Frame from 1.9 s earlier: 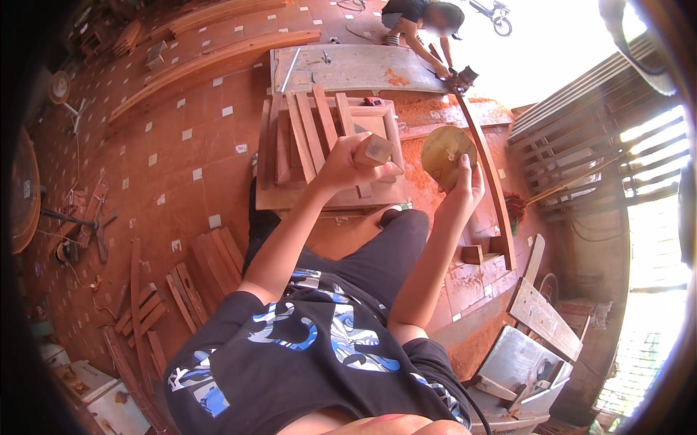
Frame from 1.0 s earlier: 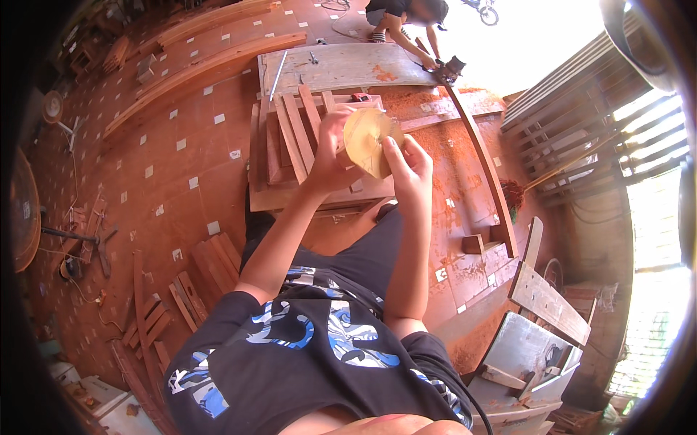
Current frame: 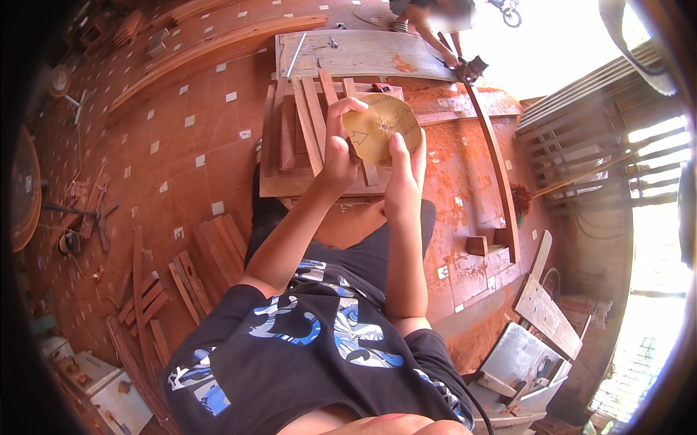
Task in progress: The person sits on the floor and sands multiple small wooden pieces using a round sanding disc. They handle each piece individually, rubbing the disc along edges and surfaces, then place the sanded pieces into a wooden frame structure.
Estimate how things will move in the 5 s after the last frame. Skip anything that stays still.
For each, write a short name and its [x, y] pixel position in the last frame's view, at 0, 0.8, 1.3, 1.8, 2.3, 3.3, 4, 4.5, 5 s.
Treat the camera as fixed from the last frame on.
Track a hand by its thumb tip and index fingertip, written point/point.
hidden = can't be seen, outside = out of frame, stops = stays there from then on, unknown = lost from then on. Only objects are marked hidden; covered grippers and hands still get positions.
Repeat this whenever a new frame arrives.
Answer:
round yellow sanding disc: [381, 129] [369, 125] [383, 120] [395, 137] [394, 130] [381, 134] [386, 139] [374, 130] [357, 124]
left hand: [333, 146]/[361, 105] [349, 115]/[369, 102] [369, 113]/[381, 102] [380, 124]/[387, 93] [375, 112]/[380, 95] [358, 112]/[359, 109] [361, 128]/[373, 117] [351, 121]/[358, 96] [341, 131]/[351, 107]
right hand: [394, 135]/[397, 114] [372, 143]/[378, 123] [381, 141]/[394, 123] [413, 138]/[408, 123] [413, 136]/[404, 123] [392, 141]/[389, 133] [403, 140]/[395, 132] [389, 136]/[386, 112] [368, 144]/[375, 111]

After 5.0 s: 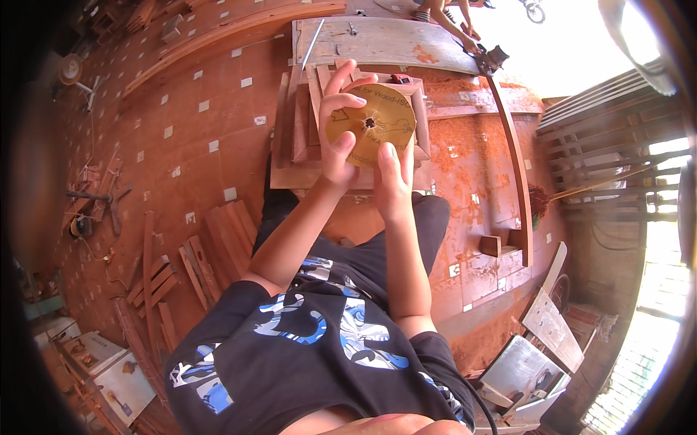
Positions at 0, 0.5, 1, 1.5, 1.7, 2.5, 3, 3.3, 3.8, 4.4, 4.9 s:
round yellow sanding disc: [369, 123] [374, 106] [308, 69] [332, 156] [334, 166] [324, 158] [301, 168] [310, 168] [291, 162] [324, 152] [415, 165]
short squared wooden slat: hidden [371, 133] [367, 112] [391, 238] [377, 248] [364, 240] [386, 181] [357, 134] [346, 129] [350, 137] [350, 139]
left hand: [350, 132]/[363, 104] [387, 140]/[379, 94] [289, 82]/[306, 61] [333, 160]/[346, 152] [329, 165]/[343, 164] [316, 157]/[331, 161] [282, 158]/[298, 158] [298, 158]/[305, 155] [287, 162]/[290, 148] [303, 150]/[322, 136] [391, 127]/[383, 103]
right hand: [380, 145]/[390, 107] [356, 139]/[369, 117] [348, 135]/[373, 93] [361, 199]/[374, 209] [346, 207]/[359, 219] [335, 195]/[341, 210] [364, 136]/[374, 146] [340, 129]/[354, 115] [330, 130]/[329, 113] [347, 163]/[354, 155] [412, 163]/[418, 152]

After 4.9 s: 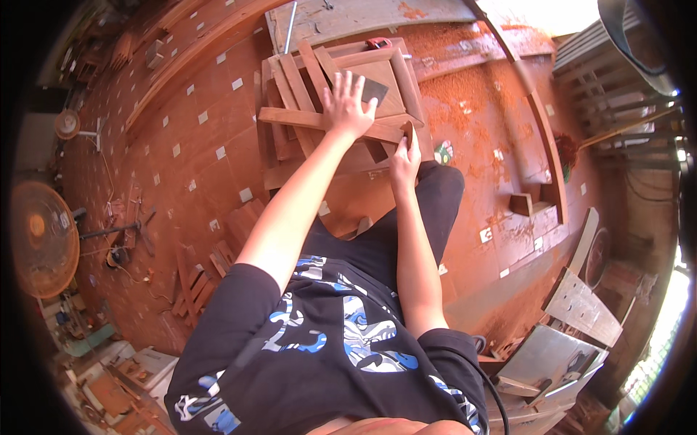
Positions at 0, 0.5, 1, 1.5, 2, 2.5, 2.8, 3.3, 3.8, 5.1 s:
round yellow sanding disc: [409, 135] [397, 132] [385, 132] [385, 125] [401, 129] [402, 137] [404, 133] [404, 133] [404, 139] [374, 176]
left hand: [374, 99]/[359, 75] [361, 105]/[352, 84] [356, 104]/[351, 87] [351, 106]/[354, 95] [353, 106]/[356, 95] [353, 107]/[354, 96] [352, 107]/[353, 96] [352, 104]/[353, 95] stops
right hand: [404, 134]/[410, 120] [394, 134]/[402, 119] [383, 140]/[391, 116] [389, 134]/[392, 114] [398, 128]/[403, 120] [401, 143]/[407, 132] [400, 140]/[405, 130] [402, 144]/[404, 133] [401, 148]/[400, 142] [449, 135]/[440, 130]

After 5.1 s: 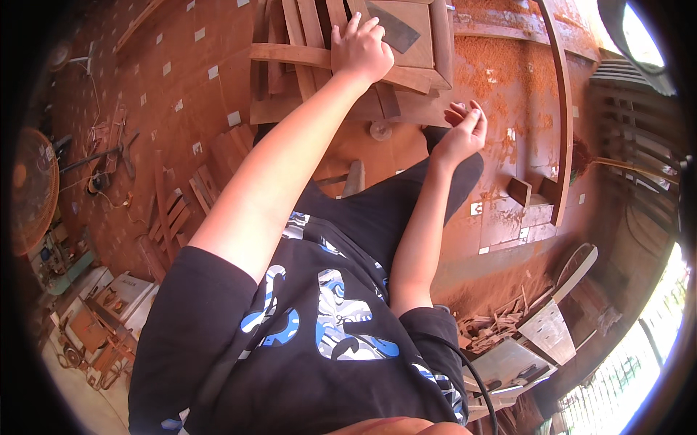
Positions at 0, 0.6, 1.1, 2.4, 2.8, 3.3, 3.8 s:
round yellow sanding disc: [380, 130] hidden hidden hidden [404, 69] [352, 60] [321, 61]
short squared wooden slat: [342, 61] [337, 74] [337, 45] [345, 68] [337, 48] [340, 53] [345, 60]
left hand: [375, 41]/[379, 33] [367, 44]/[373, 38] [363, 50]/[358, 48] [323, 45]/[306, 28] [287, 58]/[270, 57] [282, 66]/[277, 61] [282, 68]/[280, 69]
right hand: [478, 111]/[468, 101] [408, 130]/[403, 136] [382, 142]/[389, 141] [414, 122]/[422, 128] [400, 74]/[429, 52] [348, 69]/[343, 49] [318, 87]/[307, 68]

